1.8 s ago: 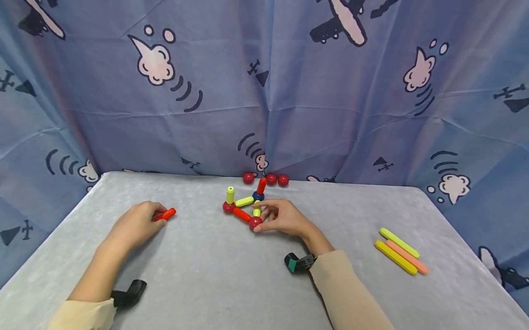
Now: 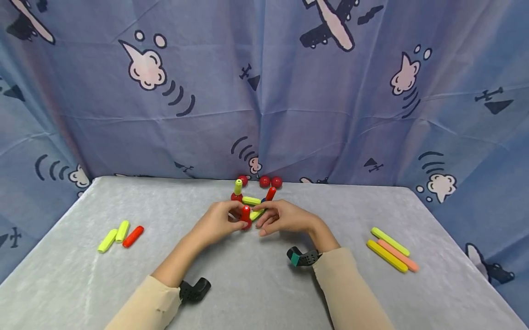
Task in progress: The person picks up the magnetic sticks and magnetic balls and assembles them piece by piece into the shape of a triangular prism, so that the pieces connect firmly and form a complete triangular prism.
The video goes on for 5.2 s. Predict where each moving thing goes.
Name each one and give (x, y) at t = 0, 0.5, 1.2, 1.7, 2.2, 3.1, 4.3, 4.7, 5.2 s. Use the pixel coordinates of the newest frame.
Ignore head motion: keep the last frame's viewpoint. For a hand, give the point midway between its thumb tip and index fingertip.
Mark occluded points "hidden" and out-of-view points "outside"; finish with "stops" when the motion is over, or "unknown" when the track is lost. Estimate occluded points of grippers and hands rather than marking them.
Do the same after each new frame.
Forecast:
triangular base of magnetic sticks and balls: (252, 204) (248, 205) (251, 209) (251, 211) (250, 210) (250, 210) (250, 210) (250, 210) (252, 216)
short red magnetic stick: (246, 214) (236, 211) stops
red magnetic ball: (277, 182) (277, 182) (277, 182) (275, 182) (268, 174) (251, 175) stops
red magnetic ball: (264, 182) (264, 182) (264, 182) (264, 182) (264, 182) (264, 182) (270, 170) (242, 183) (234, 199)
right hand: (264, 221) (275, 215) (291, 195) (283, 184) (273, 173) (257, 174) (274, 170) (249, 185) (239, 201)

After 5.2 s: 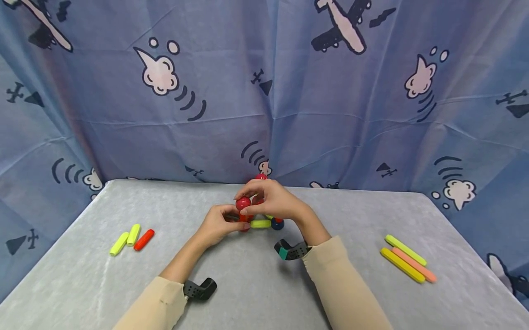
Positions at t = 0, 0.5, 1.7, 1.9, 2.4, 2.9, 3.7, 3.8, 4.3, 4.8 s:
red magnetic ball: (250, 185) (250, 185) (269, 190) (280, 185) (289, 194) (282, 202) stops
right hand: (249, 206) (282, 172) (274, 190) (285, 185) (293, 195) (287, 202) (286, 201) (285, 201) (325, 201) (402, 265)

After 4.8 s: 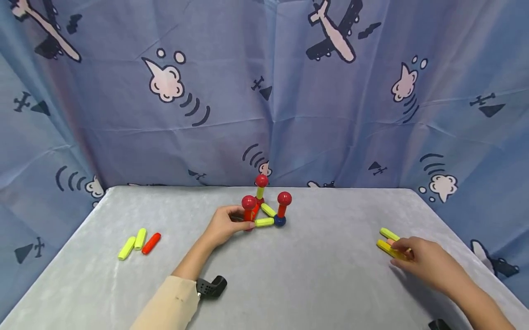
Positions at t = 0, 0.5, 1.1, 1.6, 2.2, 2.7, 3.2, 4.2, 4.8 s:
long yellow magnetic stick: (392, 251) (393, 250) (369, 240) (298, 193) (280, 172) (267, 190) (266, 200) (262, 208) (267, 211)
right hand: (397, 254) (398, 251) (371, 237) (299, 188) (281, 168) (267, 188) (267, 199) (267, 211) (280, 195)

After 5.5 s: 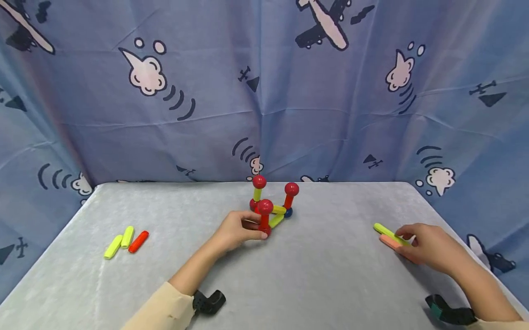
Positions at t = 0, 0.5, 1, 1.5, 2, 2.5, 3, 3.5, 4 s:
triangular base of magnetic sticks and balls: (271, 216) (288, 222) stops
short red magnetic stick: (264, 221) (306, 228) stops
red magnetic ball: (260, 182) (275, 200) stops
red magnetic ball: (265, 207) (309, 215) stops
long yellow magnetic stick: (278, 210) (299, 211) stops
long peach magnetic stick: (394, 246) (390, 244) (353, 206) (300, 187) (297, 204) (302, 219) (300, 221) (300, 220) (301, 206)
left hand: (274, 227) (298, 240) (284, 209) (285, 221) stops
right hand: (400, 242) (395, 245) (348, 198) (298, 181) (290, 197) (293, 217) (292, 220) (291, 219) (318, 188)

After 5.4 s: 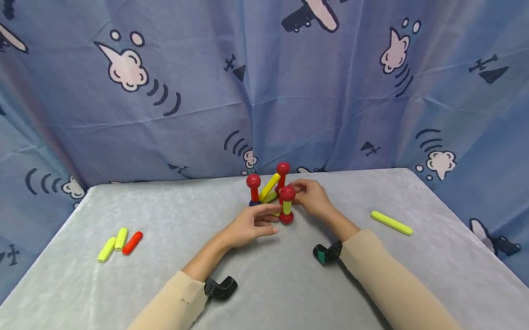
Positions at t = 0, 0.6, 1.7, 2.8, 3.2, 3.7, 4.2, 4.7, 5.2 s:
long lime magnetic stick: (392, 223) (392, 223) (395, 223) (331, 187) (292, 159) (272, 171) (269, 173) (269, 183) (272, 194)
left hand: (288, 219) (262, 193) (268, 203) stops
right hand: (297, 192) (298, 203) (372, 206) (332, 188) (293, 161) (275, 174) (273, 176) (276, 186) (280, 196)

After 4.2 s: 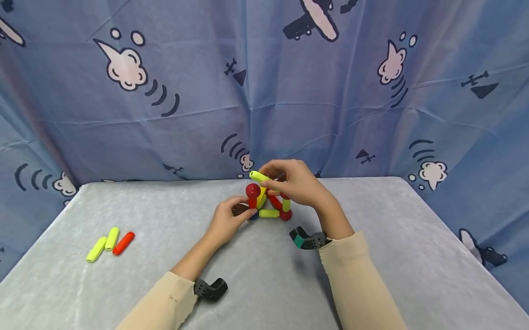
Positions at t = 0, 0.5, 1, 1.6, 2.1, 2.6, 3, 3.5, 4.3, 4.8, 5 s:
long lime magnetic stick: (264, 180) (264, 189) (266, 199) (265, 205) (265, 207) (271, 202) stops
right hand: (268, 182) (270, 192) (275, 201) (273, 206) (273, 199) (299, 189) (298, 190) (296, 194) (294, 200) stops

